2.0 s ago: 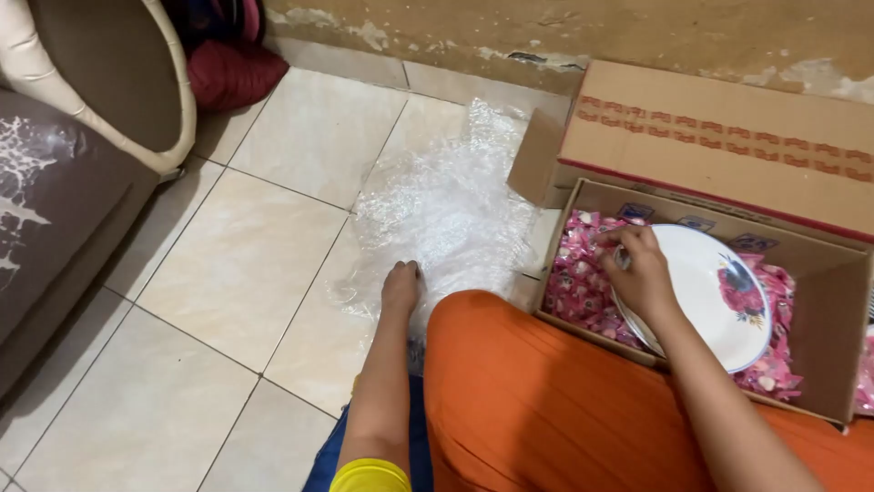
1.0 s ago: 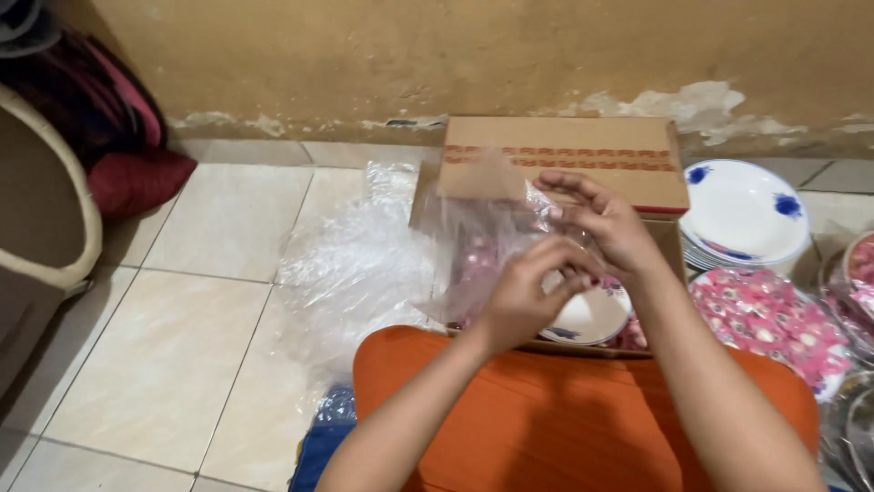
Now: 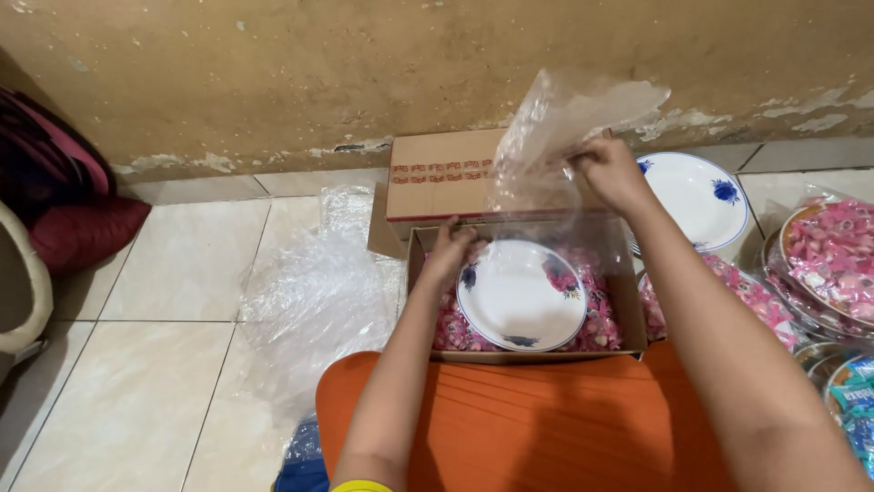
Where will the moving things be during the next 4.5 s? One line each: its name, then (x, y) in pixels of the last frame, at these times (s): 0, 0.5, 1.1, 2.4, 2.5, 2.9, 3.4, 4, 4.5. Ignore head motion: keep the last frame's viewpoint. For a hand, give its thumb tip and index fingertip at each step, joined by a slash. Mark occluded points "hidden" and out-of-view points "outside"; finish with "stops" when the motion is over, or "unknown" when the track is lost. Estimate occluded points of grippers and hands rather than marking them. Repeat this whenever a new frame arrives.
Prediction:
white plate with blue flowers: (522, 295) (522, 295) (522, 295) (497, 348) (499, 345) (504, 385) (524, 360) (525, 306) (538, 266)
clear plastic bag: (560, 157) (550, 142) (482, 197) (524, 200) (521, 207) (532, 208) (543, 212) (531, 201) (509, 178)
left hand: (472, 230)/(454, 220) (368, 158)/(430, 174) (402, 198)/(389, 186) (453, 217)/(446, 215) (461, 219)/(447, 222) (474, 228)/(461, 230) (478, 243)/(478, 232) (451, 256)/(457, 238) (447, 243)/(424, 234)
right hand: (576, 166)/(565, 160) (548, 166)/(555, 179) (541, 200)/(534, 203) (547, 309)/(545, 263) (544, 306)/(548, 256) (529, 333)/(535, 277) (558, 311)/(559, 303) (575, 281)/(570, 263) (593, 254)/(600, 230)

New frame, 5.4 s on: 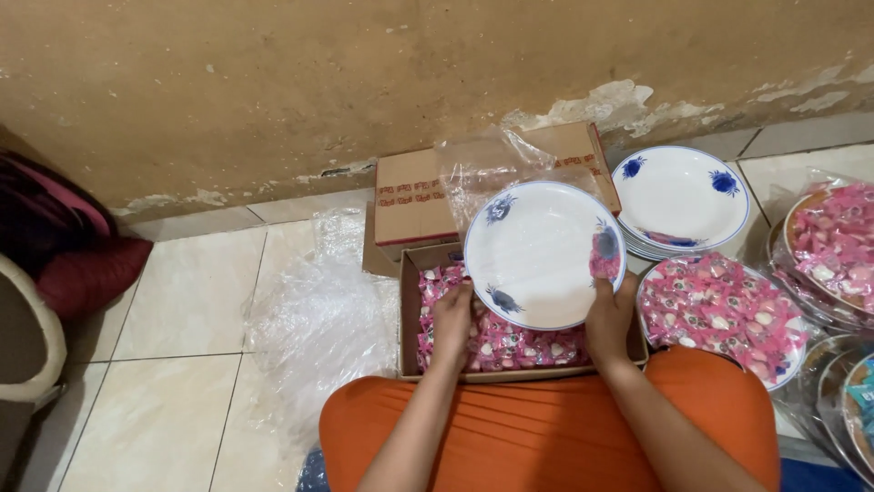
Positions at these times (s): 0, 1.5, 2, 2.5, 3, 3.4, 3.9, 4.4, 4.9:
white plate with blue flowers: (545, 254) (489, 182) (479, 184) stops
clear plastic bag: (526, 205) (498, 224) (496, 252) (490, 231) (485, 237) (483, 222) (490, 219) (487, 217) (497, 223)
left hand: (471, 284)/(482, 292) (444, 323)/(447, 314) (454, 328)/(425, 292) (429, 265)/(428, 256) (417, 261)/(418, 263) (428, 258)/(429, 263) (428, 225)/(428, 236) (433, 245)/(407, 236) (451, 277)/(456, 264)
right hand: (600, 271)/(604, 268) (501, 235)/(503, 232) (561, 330)/(590, 303) (562, 293)/(553, 289) (598, 221)/(584, 233) (555, 257)/(557, 244) (567, 218)/(561, 221) (568, 225)/(575, 209) (577, 237)/(576, 226)

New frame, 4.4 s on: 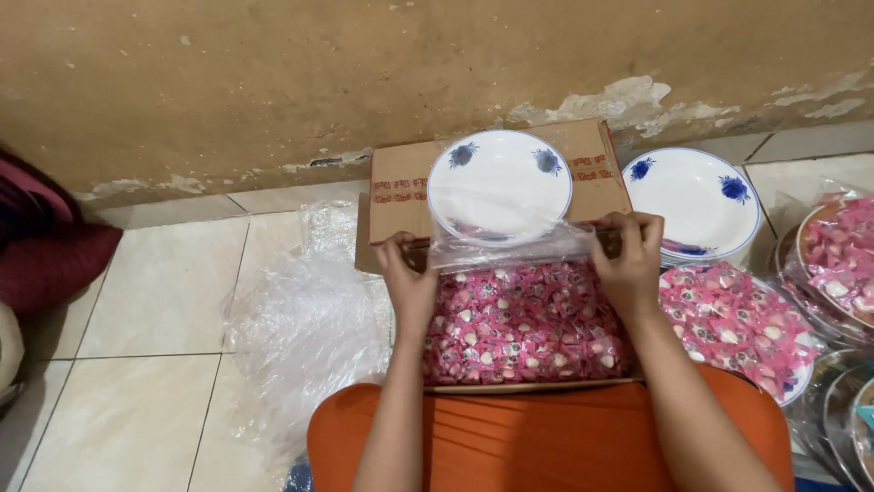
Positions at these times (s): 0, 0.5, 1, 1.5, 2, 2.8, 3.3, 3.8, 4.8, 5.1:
left hand: (444, 251)/(416, 239) (461, 284)/(468, 272) (447, 239)/(439, 242) (445, 262)/(430, 250) (446, 248)/(433, 246) (462, 249)/(462, 241) (462, 219)/(454, 209) (436, 214)/(438, 212) (433, 298)/(433, 285) (418, 297)/(429, 306)
right hand: (594, 235)/(604, 219) (596, 245)/(597, 233) (583, 244)/(587, 217) (591, 238)/(601, 224) (596, 228)/(594, 217) (567, 234)/(568, 216) (571, 204)/(574, 218) (566, 197)/(566, 196) (594, 312)/(603, 298) (615, 298)/(604, 294)

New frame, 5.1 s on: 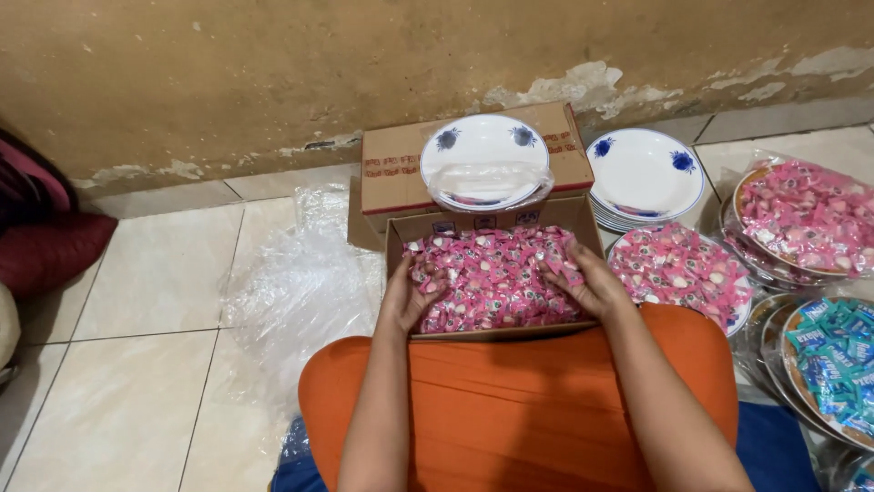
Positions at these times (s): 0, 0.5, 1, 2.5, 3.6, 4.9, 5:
handful of pink candies: (563, 267) (558, 272) (563, 265) (490, 182) hidden hidden hidden
handful of pink candies: (425, 279) (432, 293) (428, 276) (472, 182) hidden hidden hidden
left hand: (409, 251)/(418, 259) (453, 311)/(449, 300) (449, 277)/(430, 273) (462, 159)/(456, 157) (447, 277)/(445, 260) (432, 269)/(426, 253) (431, 269)/(424, 252)
right hand: (573, 242)/(566, 244) (578, 255)/(569, 253) (573, 252)/(568, 246) (564, 244)/(557, 238) (533, 253)/(538, 241) (547, 252)/(537, 234) (550, 250)/(540, 232)

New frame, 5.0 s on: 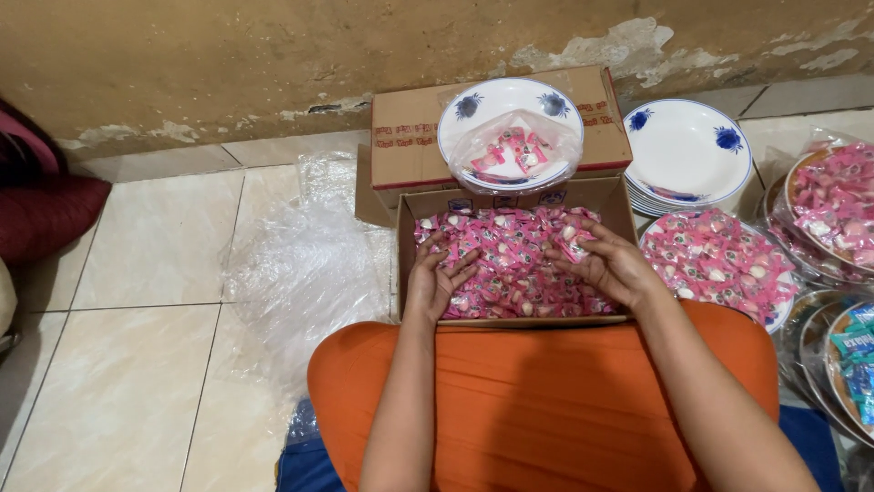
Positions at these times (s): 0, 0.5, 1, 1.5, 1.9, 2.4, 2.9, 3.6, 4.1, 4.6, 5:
handful of pink candies: (574, 242) (538, 147) hidden hidden hidden hidden hidden hidden hidden hidden hidden
handful of pink candies: (447, 260) (444, 260) (504, 156) hidden hidden hidden hidden hidden hidden hidden hidden
handful of pink candies: hidden hidden hidden (533, 294) (564, 252) (581, 253) (574, 255) (531, 153) hidden hidden hidden
handful of pink candies: hidden hidden hidden (486, 299) (464, 264) (463, 264) (460, 262) (463, 260) (507, 165) hidden hidden
handful of pink candies: hidden hidden hidden hidden hidden hidden hidden hidden hidden (533, 292) (571, 253)
left hand: (445, 255)/(438, 236) (442, 259)/(434, 237) (529, 140)/(478, 115) (488, 319)/(487, 290) (473, 278)/(480, 257) (457, 253)/(461, 238) (436, 236)/(455, 230) (466, 264)/(472, 233) (514, 153)/(495, 128) (475, 309)/(478, 290) (463, 257)/(467, 246)
right hand: (582, 240)/(570, 218) (550, 129)/(558, 112) (613, 221)/(601, 219) (538, 313)/(530, 285) (565, 266)/(558, 248) (598, 226)/(568, 232) (585, 271)/(576, 236) (590, 198)/(587, 171) (579, 280)/(571, 263) (545, 302)/(529, 284) (573, 259)/(559, 231)

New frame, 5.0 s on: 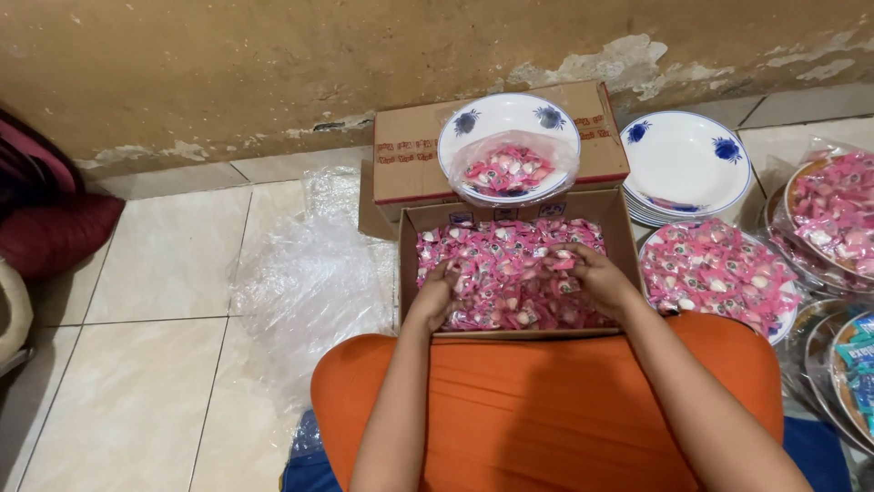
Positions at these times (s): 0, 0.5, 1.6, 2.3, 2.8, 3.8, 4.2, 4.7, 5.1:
handful of pink candies: (563, 264) (564, 270) (575, 265) (529, 174) hidden hidden hidden hidden hidden
handful of pink candies: (449, 276) (457, 273) (498, 281) (459, 277) (511, 169) hidden hidden hidden hidden
left hand: (457, 269)/(461, 258) (454, 262)/(457, 244) (504, 292)/(504, 278) (454, 264)/(456, 256) (522, 175)/(523, 138) (467, 276)/(472, 257) (453, 272)/(449, 258) (445, 255)/(449, 259) (447, 261)/(446, 262)
right hand: (564, 270)/(551, 242) (581, 258)/(556, 239) (591, 246)/(575, 243) (542, 141)/(528, 134) (591, 254)/(588, 247) (598, 276)/(589, 257) (588, 261)/(580, 252) (550, 314)/(549, 304) (563, 297)/(552, 287)

